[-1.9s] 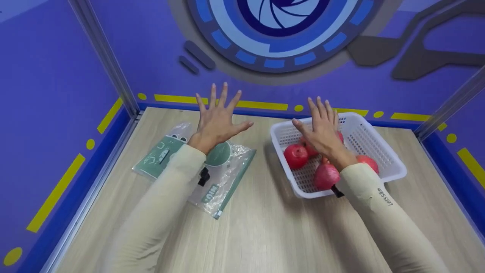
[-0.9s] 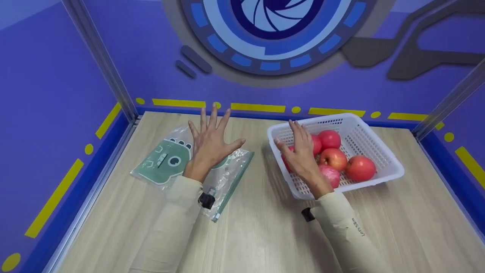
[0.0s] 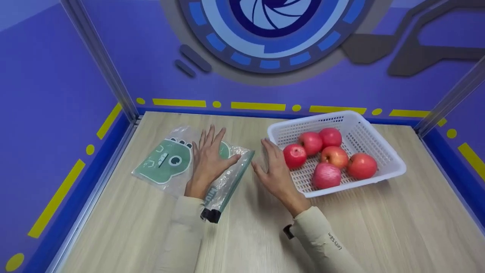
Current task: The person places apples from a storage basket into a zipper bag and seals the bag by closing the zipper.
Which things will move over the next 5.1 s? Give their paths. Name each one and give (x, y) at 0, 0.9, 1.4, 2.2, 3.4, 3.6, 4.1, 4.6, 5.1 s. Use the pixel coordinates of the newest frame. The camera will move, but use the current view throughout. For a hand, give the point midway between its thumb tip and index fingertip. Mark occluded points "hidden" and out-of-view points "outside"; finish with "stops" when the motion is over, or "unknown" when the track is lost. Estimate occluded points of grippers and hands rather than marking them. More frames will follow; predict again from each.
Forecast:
clear zipper bag with green print: (186, 167) (186, 167) (186, 167) (196, 167) (221, 156) (221, 152) (226, 152) (225, 156) (219, 154)
left hand: (235, 144) (235, 164) (238, 176) (238, 178) (214, 148) (207, 145) (200, 144) (217, 147) (219, 148)
right hand: (259, 154) (255, 169) (254, 173) (254, 170) (260, 151) (265, 147) (272, 147) (268, 146) (292, 143)

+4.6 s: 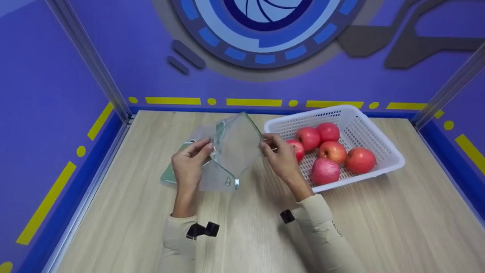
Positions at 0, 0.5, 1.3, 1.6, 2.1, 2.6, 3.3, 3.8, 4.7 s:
clear zipper bag with green print: (220, 153) (218, 151) (219, 151) (218, 151) (218, 151) (219, 152) (218, 153) (217, 158) (210, 158)
red apple: (296, 150) (296, 150) (290, 153) (290, 152) (288, 149) (288, 137) (250, 143) (242, 154) hidden
left hand: (213, 145) (215, 146) (217, 147) (217, 146) (218, 146) (219, 146) (219, 145) (217, 144) (196, 139)
right hand: (265, 143) (290, 139) (291, 152) (290, 155) (291, 150) (295, 138) (259, 144) (247, 156) (254, 152)

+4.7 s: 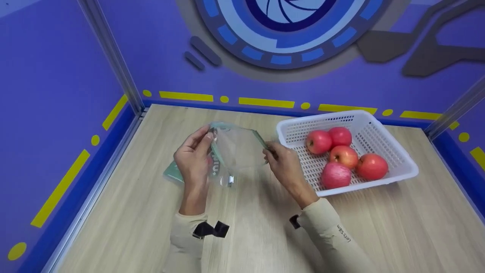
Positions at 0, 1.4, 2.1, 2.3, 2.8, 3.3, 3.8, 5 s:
clear zipper bag with green print: (224, 154) (236, 154) stops
red apple with yellowish top: (318, 142) (318, 142) (317, 142) (318, 142) (318, 144) (315, 146) (315, 147) (308, 136)
left hand: (211, 134) (232, 142) stops
right hand: (267, 151) (308, 135) (322, 138) (321, 141) (319, 144) (315, 147) (315, 147) (313, 137)

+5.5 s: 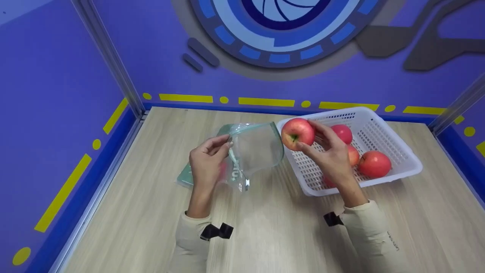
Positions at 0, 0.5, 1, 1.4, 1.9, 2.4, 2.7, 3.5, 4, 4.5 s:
red apple: (222, 171) (222, 171) (222, 170) (221, 170) (219, 166) (213, 163) (211, 163) (227, 168) stops
red apple with yellowish top: (298, 134) (282, 143) (268, 149) (262, 157) (235, 164) (228, 157) (223, 149) (236, 148) stops
left hand: (232, 143) (232, 143) (230, 142) (230, 141) (221, 138) (211, 135) (208, 137) (231, 142) stops
right hand: (306, 135) (290, 144) (274, 151) (266, 155) (272, 154) (273, 136) (274, 126) (297, 138) (322, 130) (338, 128)

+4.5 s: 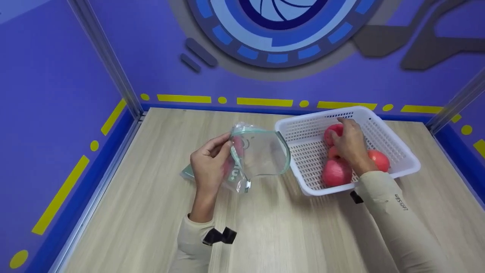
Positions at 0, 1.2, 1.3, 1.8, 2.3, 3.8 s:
red apple: (335, 135) (337, 136) (337, 136) (336, 137) (339, 137) (321, 129)
right hand: (336, 127) (339, 134) (338, 134) (336, 136) (341, 136) (325, 129)

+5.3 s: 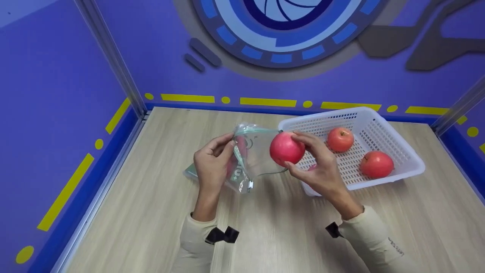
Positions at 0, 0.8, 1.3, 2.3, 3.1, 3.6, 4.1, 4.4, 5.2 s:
clear zipper bag with green print: (244, 158) (242, 160) (238, 161) (245, 153) (248, 150) (254, 152) stops
red apple: (287, 149) (271, 157) (256, 162) (252, 160) (244, 159) (248, 161) stops
left hand: (236, 142) (237, 142) (233, 140) (222, 137) (227, 140) (234, 141) (236, 142) stops
right hand: (291, 154) (273, 164) (269, 158) (284, 146) (290, 134) (298, 139) (318, 130) (329, 129) (346, 132)

